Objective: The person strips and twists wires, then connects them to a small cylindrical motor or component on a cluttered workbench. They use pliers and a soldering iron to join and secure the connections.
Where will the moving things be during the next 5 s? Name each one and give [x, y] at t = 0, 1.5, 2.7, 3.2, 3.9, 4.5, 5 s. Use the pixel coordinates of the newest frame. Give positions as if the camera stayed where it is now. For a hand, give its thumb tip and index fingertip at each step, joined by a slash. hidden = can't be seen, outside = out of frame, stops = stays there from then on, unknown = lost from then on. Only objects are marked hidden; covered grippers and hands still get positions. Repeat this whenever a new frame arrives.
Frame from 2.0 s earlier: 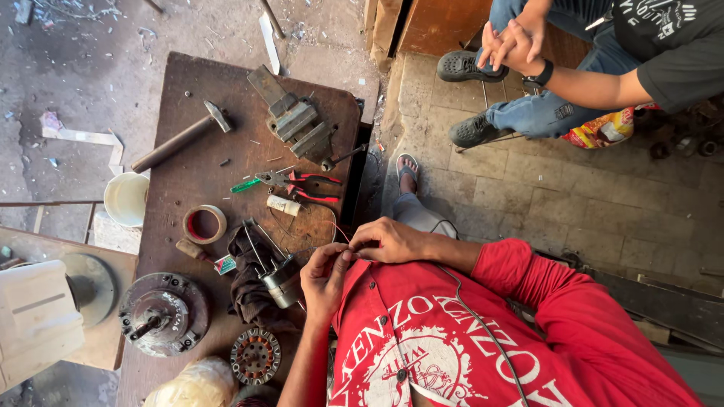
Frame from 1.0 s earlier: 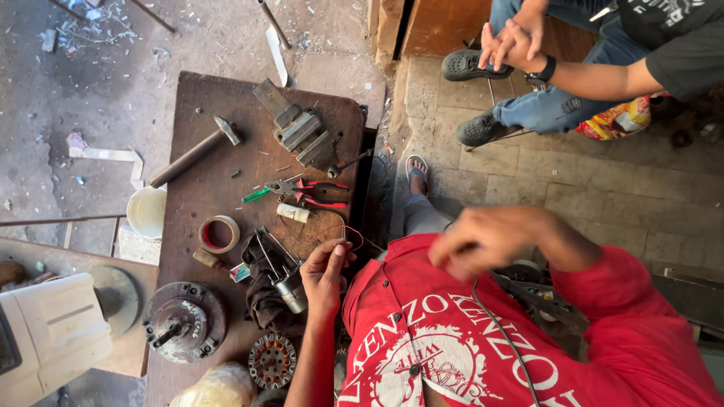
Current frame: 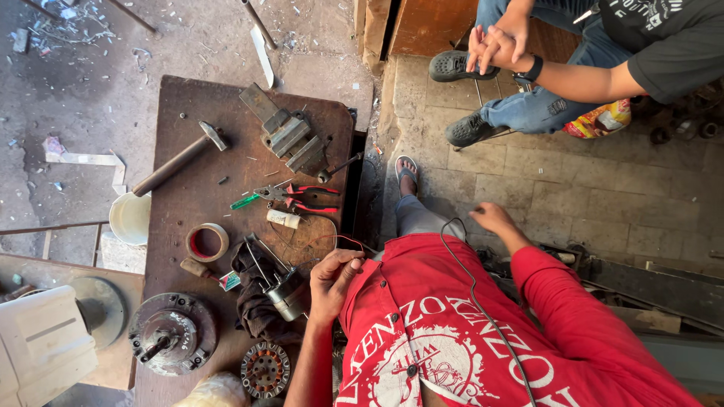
thin red and black motor lead wires: [353, 241] [353, 244] hidden hidden [282, 243] [288, 225] [296, 263]
left hand: [358, 263]/[363, 256] [356, 260]/[361, 255] [293, 262]/[296, 253] [284, 289]/[285, 278] [319, 250]/[297, 240] [320, 231]/[303, 224] [284, 277]/[275, 272]
right hand: [464, 211]/[471, 206] [456, 213]/[463, 207] [430, 184]/[430, 180] [295, 249]/[293, 247] [245, 204]/[227, 203] [343, 214]/[335, 210] [339, 211]/[333, 209]

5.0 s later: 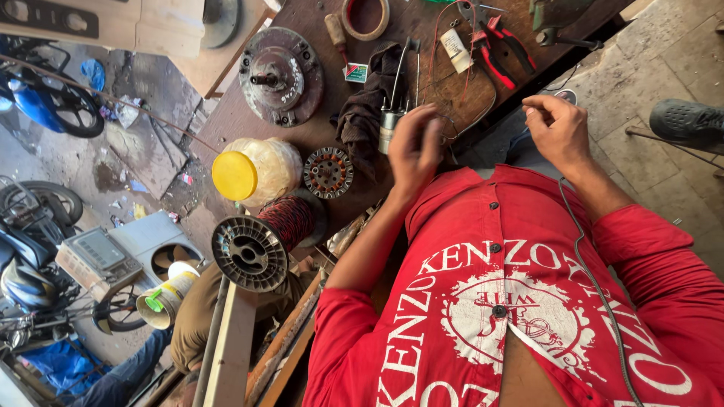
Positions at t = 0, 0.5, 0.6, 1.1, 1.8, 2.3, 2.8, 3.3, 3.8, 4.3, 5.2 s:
left hand: [435, 124]/[432, 111] [387, 188]/[378, 179] [393, 192]/[385, 185] [436, 179]/[429, 169] [649, 185]/[648, 156] outside [415, 185]/[412, 191] [449, 193]/[445, 194] [468, 198]/[460, 197] [448, 198]/[439, 197] [456, 191]/[444, 191]
right hand: [530, 108]/[526, 100] [512, 110]/[507, 103] [505, 117]/[500, 111] [685, 142]/outside [690, 166]/[711, 159] [708, 164]/outside [703, 160]/outside [698, 154]/outside [690, 156]/outside [683, 153]/outside [652, 167]/[672, 159]

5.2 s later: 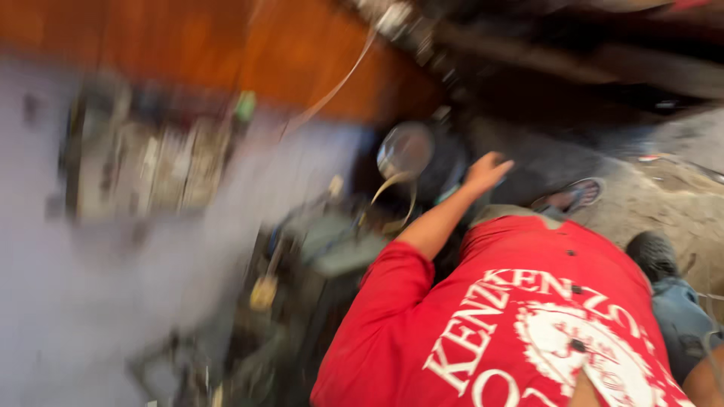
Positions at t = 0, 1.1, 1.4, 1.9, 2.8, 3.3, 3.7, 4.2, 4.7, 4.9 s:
blue two-ended test cable: hidden [269, 282] [348, 237] [450, 180] [398, 130] [428, 158] [425, 189] [482, 199] [500, 219] [497, 222]
white plug on black cord: [336, 184] [336, 184] [336, 184] [336, 184] [336, 184] [336, 184] [336, 184] [336, 184] [372, 134] [345, 91]
left hand: [513, 162]/[501, 155] [329, 253]/[340, 239] [417, 164]/[422, 141] [505, 243]/[502, 233] [431, 171]/[444, 169] [478, 203]/[472, 188] [381, 161]/[390, 159] [410, 125]/[420, 127] [369, 131]/[363, 131] [331, 97]/[329, 94]
right hand: [672, 278]/[692, 287] [432, 258]/[404, 234] [422, 230]/[394, 202] [454, 195]/[450, 189] [454, 255]/[453, 247] [436, 162]/[430, 162] [442, 191]/[443, 192] [485, 203]/[487, 198] [500, 218]/[508, 214] [498, 223]/[505, 220]

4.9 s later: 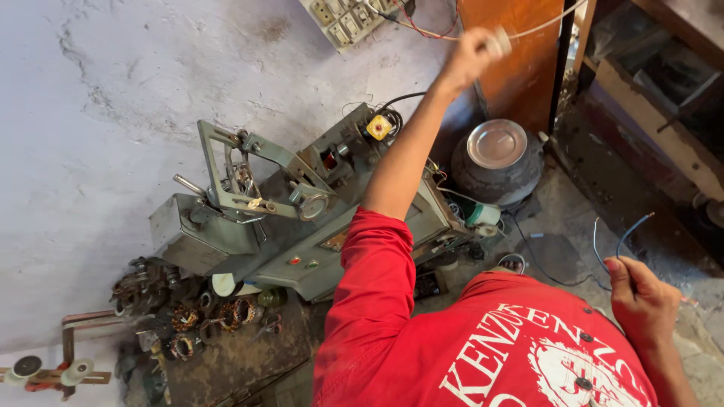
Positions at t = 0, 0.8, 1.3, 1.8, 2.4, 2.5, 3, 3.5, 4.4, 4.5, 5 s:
blue two-ended test cable: [610, 262] [610, 258] [600, 220] [637, 198] outside outside outside outside stops
white plug on black cord: [498, 43] [371, 21] [302, 45] [248, 64] [248, 64] [248, 64] hidden hidden hidden hidden hidden
left hand: [493, 41]/[489, 35] [365, 16]/[381, 27] outside/[319, 6] [621, 205]/[620, 203] [723, 106]/[723, 111] outside outside outside outside stops
right hand: [615, 264]/[617, 264] [613, 257]/[615, 259] [607, 226]/[606, 225] [643, 202]/[643, 202] outside outside outside outside outside stops

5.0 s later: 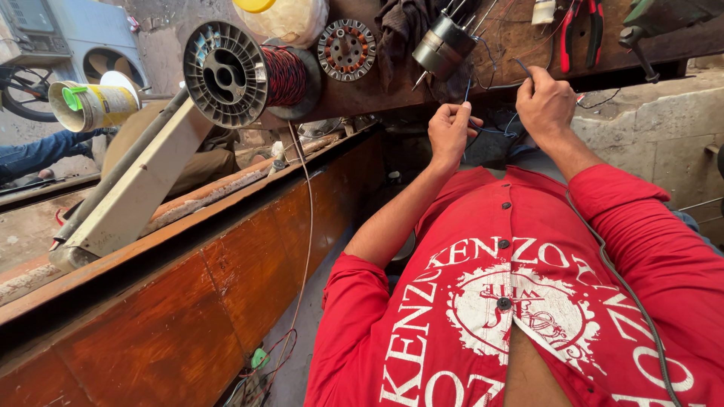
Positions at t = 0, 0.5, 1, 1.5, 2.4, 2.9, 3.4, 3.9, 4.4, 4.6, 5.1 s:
blue two-ended test cable: [503, 132] [502, 131] [500, 133] [497, 132] [493, 134] stops
right hand: [527, 80]/[528, 71] [529, 83]/[530, 80] [530, 84]/[532, 81] [524, 85]/[528, 88] [523, 78]/[530, 63] [516, 77]/[519, 64] [512, 79]/[514, 67] [509, 81]/[512, 69] stops

